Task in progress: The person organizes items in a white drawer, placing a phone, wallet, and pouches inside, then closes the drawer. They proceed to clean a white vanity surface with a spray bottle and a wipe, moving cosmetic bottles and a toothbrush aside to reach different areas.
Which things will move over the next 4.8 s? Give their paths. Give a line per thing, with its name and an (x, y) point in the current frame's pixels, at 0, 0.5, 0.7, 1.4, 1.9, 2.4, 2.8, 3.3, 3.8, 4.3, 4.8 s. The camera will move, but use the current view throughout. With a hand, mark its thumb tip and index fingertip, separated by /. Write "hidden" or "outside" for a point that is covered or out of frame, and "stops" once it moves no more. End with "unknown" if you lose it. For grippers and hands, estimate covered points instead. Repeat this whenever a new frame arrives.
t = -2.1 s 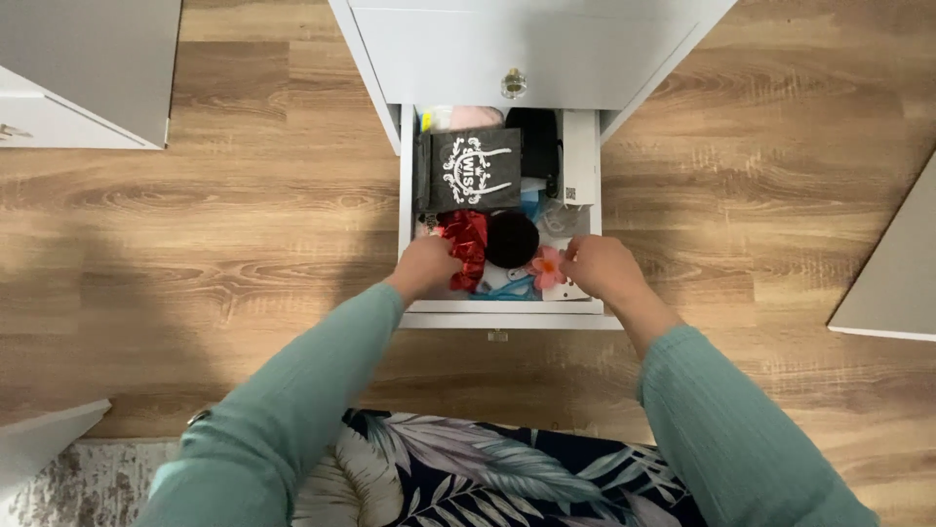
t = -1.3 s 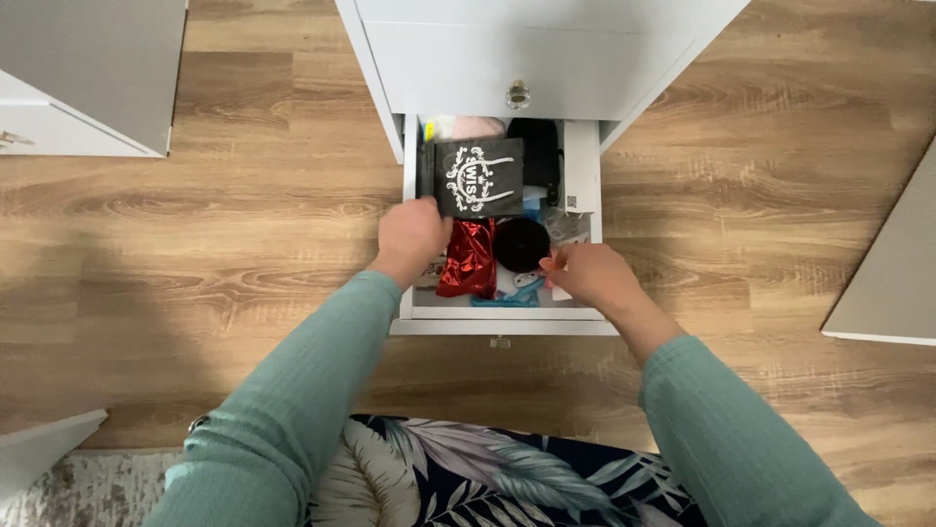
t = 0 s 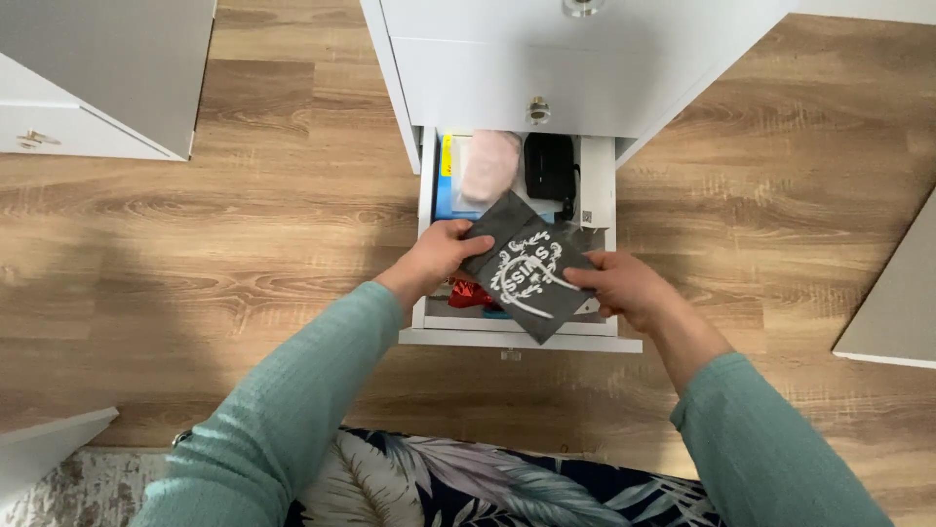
black SWISS pouch: (526, 268) (527, 227) (505, 207) (480, 187) (495, 179) (495, 179) hidden hidden hidden hidden hidden
pink flower hair clip: hidden hidden (567, 290) (589, 281) (618, 271) (618, 271) (618, 271) hidden hidden hidden hidden
white drawer with crystal knob: (516, 246) (516, 246) (516, 246) (516, 246) (521, 245) (519, 217) (518, 184) (518, 155) stops
small crumpled white paper: hidden hidden hidden hidden hidden hidden (667, 242) (682, 236) (655, 255) (647, 366) outside
left hand: (501, 239)/(493, 236) (513, 233)/(496, 229) (483, 219)/(469, 204) (465, 201)/(461, 179) (497, 353)/(487, 332) (494, 287)/(498, 278) (489, 199)/(479, 200) (486, 142)/(486, 137) (505, 120)/(513, 120) outside unknown
right hand: (558, 276)/(568, 272) (551, 250)/(574, 255) (549, 258)/(564, 268) (583, 285)/(586, 284) (610, 242)/(624, 252) (632, 257)/(637, 254) (647, 242)/(652, 231) (673, 245)/(676, 213) (643, 268)/(649, 238) (637, 375)/(635, 348) outside

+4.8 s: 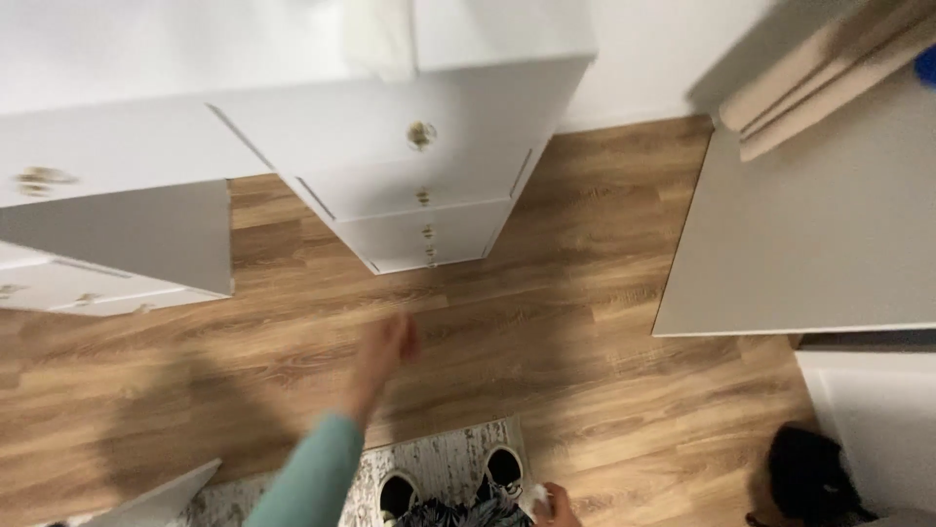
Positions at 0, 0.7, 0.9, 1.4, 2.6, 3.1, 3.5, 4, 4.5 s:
small crumpled white paper: (540, 493) (440, 471) (304, 468) outside outside outside outside outside outside
left hand: (402, 317)/(412, 334) outside outside outside outside outside outside outside outside
right hand: (537, 495)/(546, 482) (433, 478)/(441, 448) (288, 489)/(309, 452) outside outside outside outside outside outside

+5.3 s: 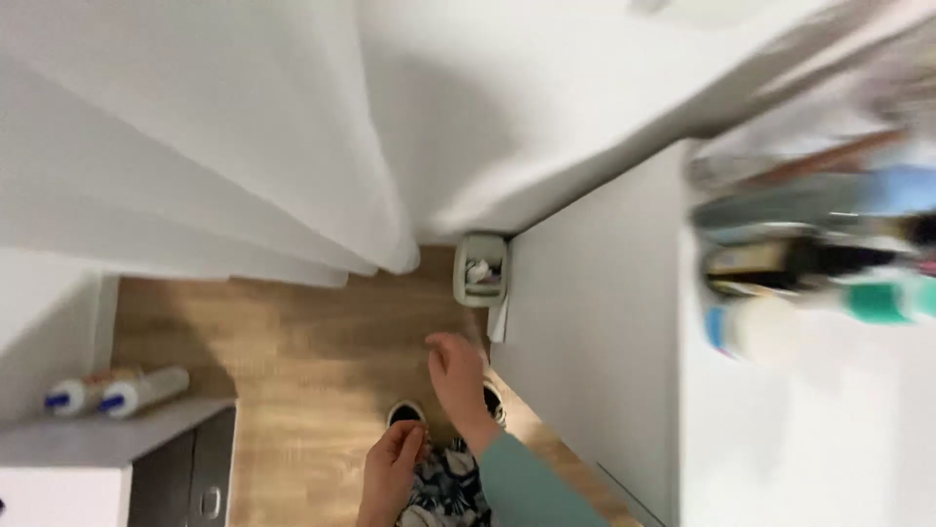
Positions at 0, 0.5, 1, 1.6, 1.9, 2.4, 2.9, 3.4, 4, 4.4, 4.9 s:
clear bottle with blue pump: (804, 208) (804, 208) (804, 208) (802, 195) (840, 234) outside outside outside outside outside outside
left hand: (417, 426)/(430, 433) (527, 448)/(533, 442) (715, 402)/(718, 393) (790, 337)/(783, 330) outside/(895, 254) outside outside outside outside outside outside
right hand: (435, 350)/(427, 340) (732, 480)/(731, 453) outside outside outside outside outside outside outside outside outside

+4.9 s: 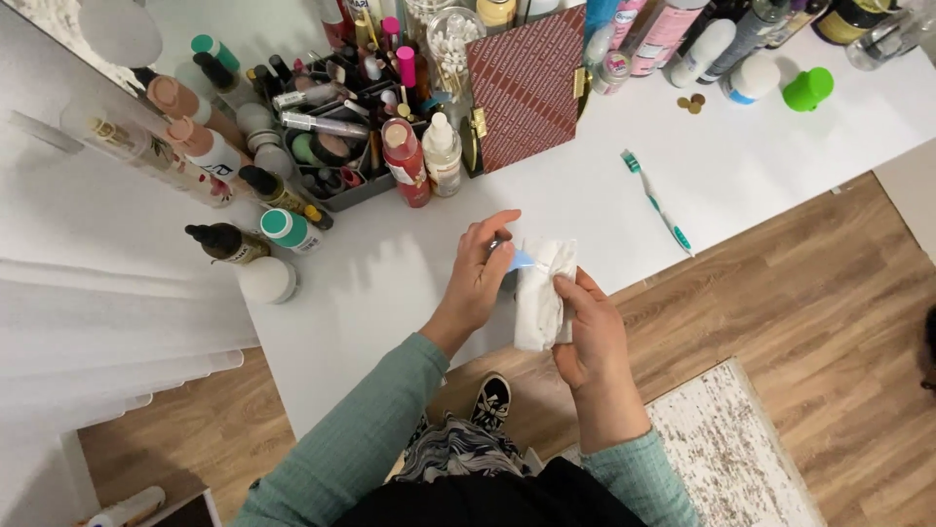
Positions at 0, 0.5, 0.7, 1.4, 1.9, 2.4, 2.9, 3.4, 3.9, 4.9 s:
clear bottle with blue pump: (510, 268) (517, 273) (516, 273) (434, 296) (403, 333) (308, 368) (198, 384) (93, 284) (134, 223) (177, 209)
white wipe: (544, 294) (547, 296) (569, 292) (507, 301) (477, 302) (477, 213) (557, 156) (452, 234) (420, 246) (328, 243)
left hand: (506, 244)/(516, 218) (509, 249)/(522, 218) (510, 276)/(490, 235) (474, 313)/(417, 268) (438, 340)/(380, 299) (358, 369)/(285, 333) (260, 378)/(172, 349) (139, 300)/(62, 254) (149, 255)/(131, 192) (253, 312)/(209, 280)
right hand: (556, 280)/(556, 264) (563, 282)/(559, 265) (583, 277)/(575, 259) (512, 307)/(498, 295) (499, 304)/(482, 286) (494, 242)/(476, 222) (558, 179)/(545, 162) (459, 260)/(451, 238) (432, 277)/(422, 253) (335, 267)/(323, 257)

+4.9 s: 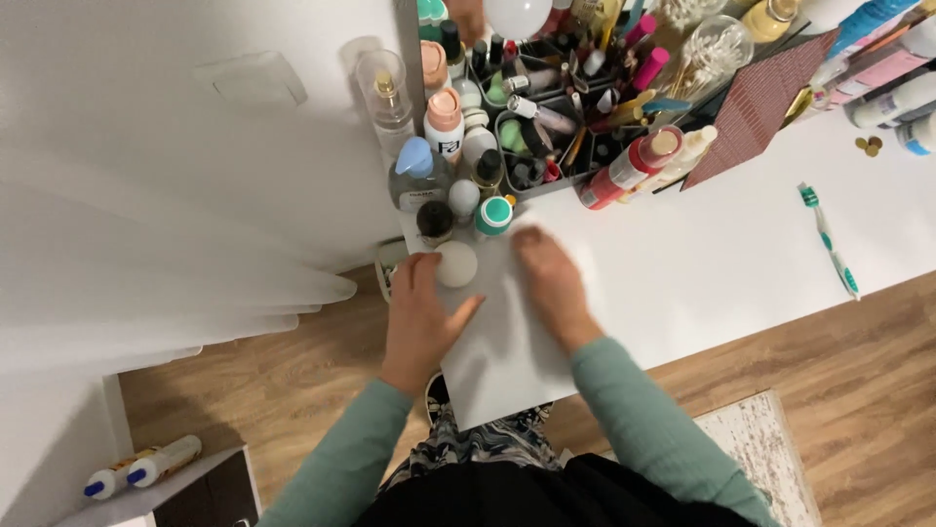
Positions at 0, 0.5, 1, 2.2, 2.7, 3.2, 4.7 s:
white wipe: (532, 228) (557, 213) (519, 247) (549, 219) (546, 218) (554, 207) (449, 252)
white roll-on with teal cap: (493, 217) (493, 217) (502, 249) (457, 276) (501, 234) (509, 212) (498, 218)
round white cream jar: (455, 263) (462, 265) hidden hidden hidden hidden (386, 322)
left hand: (475, 291)/(436, 252) (482, 268)/(467, 238) (498, 264)/(505, 227) (463, 301)/(449, 254) (503, 255)/(503, 217) (504, 234)/(505, 201) (400, 344)/(369, 299)
right hand: (532, 253)/(518, 242) (554, 245)/(550, 221) (510, 271)/(506, 255) (559, 239)/(547, 227) (553, 239)/(545, 228) (567, 225)/(552, 210) (460, 263)/(445, 248)

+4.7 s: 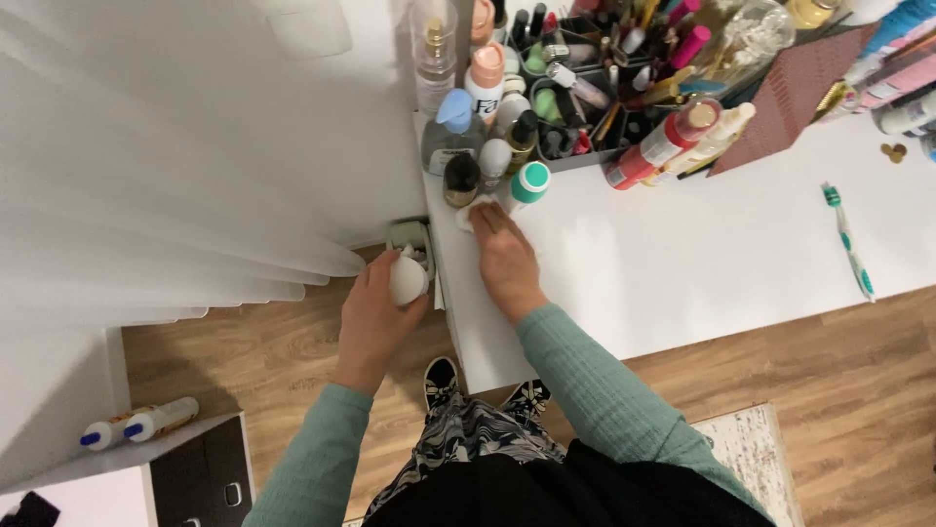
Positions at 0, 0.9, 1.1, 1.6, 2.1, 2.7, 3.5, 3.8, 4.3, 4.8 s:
white wipe: (477, 215) (455, 265) (495, 372) (558, 221) (703, 217) (686, 195) (688, 202) (712, 229) (652, 278) (795, 241)
round white cream jar: (408, 278) (404, 256) (431, 242) (482, 246) (478, 235) stops
left hand: (423, 297)/(396, 251) (418, 278)/(393, 224) (441, 265)/(421, 212) (491, 269)/(479, 218) (536, 277)/(536, 249) (603, 292)/(604, 275) (602, 287)/(598, 280) (591, 289)/(590, 284) (590, 289)/(596, 286) (558, 297)/(567, 295)
right hand: (487, 226)/(472, 211) (468, 290)/(448, 277) (514, 376)/(475, 373) (566, 246)/(555, 228) (721, 236)/(707, 218) (694, 220)/(677, 197) (694, 224)/(676, 206) (715, 248)/(700, 234) (654, 298)/(646, 276) (805, 268)/(798, 240)

